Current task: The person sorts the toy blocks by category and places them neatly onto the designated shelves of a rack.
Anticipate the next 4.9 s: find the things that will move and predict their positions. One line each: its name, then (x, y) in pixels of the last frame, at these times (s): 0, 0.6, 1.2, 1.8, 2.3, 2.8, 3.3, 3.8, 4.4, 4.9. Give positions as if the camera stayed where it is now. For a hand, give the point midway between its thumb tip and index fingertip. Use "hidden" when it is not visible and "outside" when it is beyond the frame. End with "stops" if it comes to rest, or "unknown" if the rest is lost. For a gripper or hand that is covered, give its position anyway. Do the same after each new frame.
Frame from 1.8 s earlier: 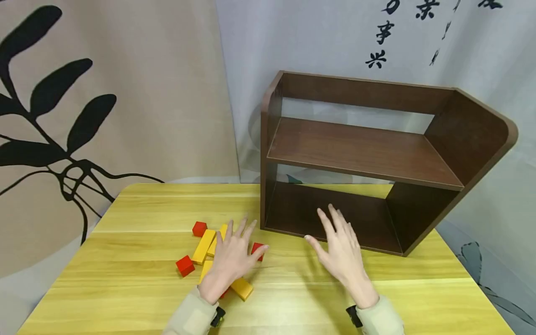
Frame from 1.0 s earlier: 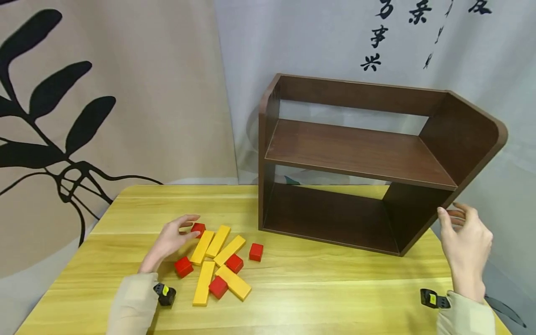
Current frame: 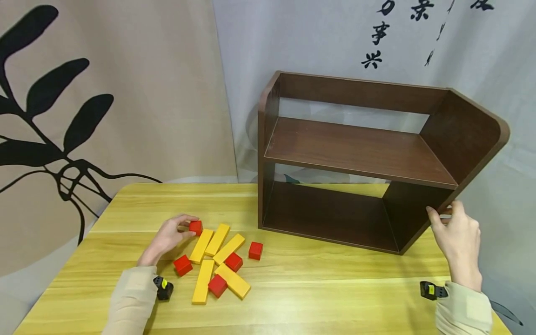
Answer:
red cube block: (196, 228) (211, 211) (266, 189) (338, 166) (374, 164) (386, 164) (394, 163) (403, 162) stops
left hand: (192, 226) (208, 209) (262, 191) (333, 170) (370, 165) (382, 164) (391, 167) (399, 170) (359, 196) (279, 228)

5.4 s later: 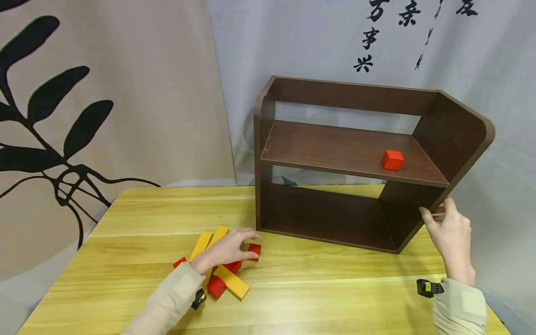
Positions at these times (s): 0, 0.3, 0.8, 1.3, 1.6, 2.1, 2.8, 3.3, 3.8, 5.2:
red cube block: (255, 252) (254, 253) (255, 252) (263, 244) (273, 229) (302, 203) (340, 169) (348, 161) (361, 158) (371, 157)
left hand: (256, 247) (252, 250) (252, 250) (260, 242) (271, 228) (297, 203) (336, 171) (344, 162) (357, 164) (325, 212)

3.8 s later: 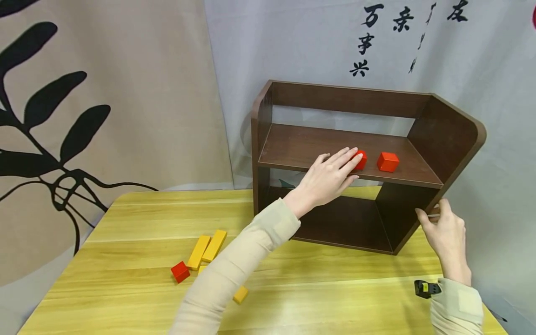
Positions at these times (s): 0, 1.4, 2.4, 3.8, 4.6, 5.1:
red cube block: (234, 269) (234, 269) (234, 269) (252, 251) (295, 211) (312, 190)
left hand: (355, 166) (324, 214) (230, 260) (249, 250) (289, 211) (308, 190)

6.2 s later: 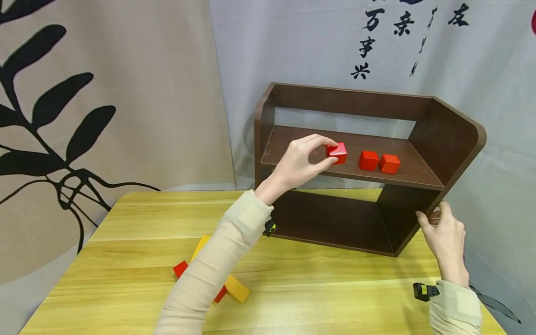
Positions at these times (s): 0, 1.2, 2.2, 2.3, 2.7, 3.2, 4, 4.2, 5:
red cube block: (337, 153) (339, 163) (346, 159) stops
left hand: (331, 154) (335, 162) (341, 168) (342, 167) (346, 166) (345, 167) (297, 204) (271, 216) (218, 263)

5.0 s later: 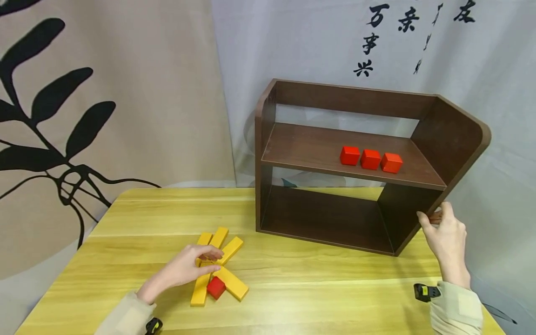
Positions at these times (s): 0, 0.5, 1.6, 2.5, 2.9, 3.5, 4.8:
red cube block: (216, 288) (217, 288) (218, 283) (248, 243) (271, 205) (292, 174) (321, 161)
left hand: (218, 261) (213, 285) (212, 282) (243, 240) (264, 206) (285, 174) (316, 162)

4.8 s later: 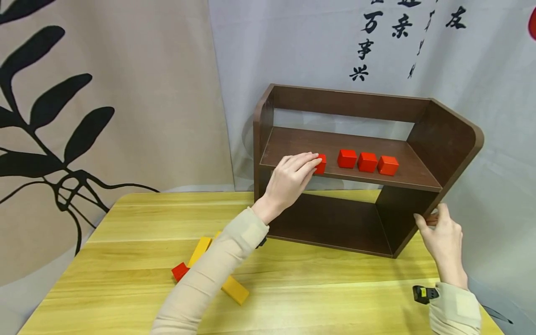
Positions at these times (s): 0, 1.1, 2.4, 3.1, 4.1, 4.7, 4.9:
left hand: (314, 165) (323, 169) (223, 235) (186, 265) (182, 272) (181, 268) (182, 266)

